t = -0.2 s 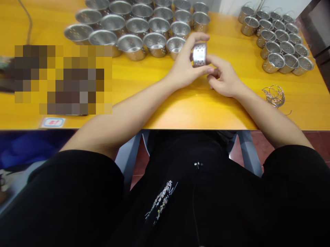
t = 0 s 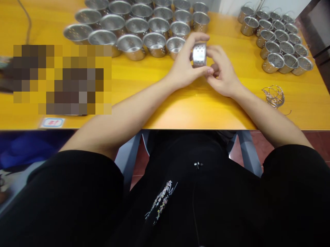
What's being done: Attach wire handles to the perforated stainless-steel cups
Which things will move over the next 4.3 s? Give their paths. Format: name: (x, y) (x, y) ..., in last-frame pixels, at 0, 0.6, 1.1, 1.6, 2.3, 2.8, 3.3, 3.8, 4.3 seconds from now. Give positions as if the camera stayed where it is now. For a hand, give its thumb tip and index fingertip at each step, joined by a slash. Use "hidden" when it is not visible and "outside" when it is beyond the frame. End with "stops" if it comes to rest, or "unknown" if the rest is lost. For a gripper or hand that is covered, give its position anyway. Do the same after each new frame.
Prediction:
perforated steel cup: hidden (200, 56) (205, 61) (203, 62) (199, 56) (202, 62) (203, 63) (206, 68) (202, 62)
thin wire handle: hidden hidden (215, 58) (213, 60) (210, 63) (213, 62) (212, 68) stops
right hand: (198, 77)/(197, 64) (197, 81)/(206, 78) (206, 58)/(215, 58) (199, 70)/(207, 73) (199, 68)/(209, 69) (202, 60)/(210, 67) (197, 74)/(204, 74) (208, 81)/(214, 81) (201, 81)/(211, 76)

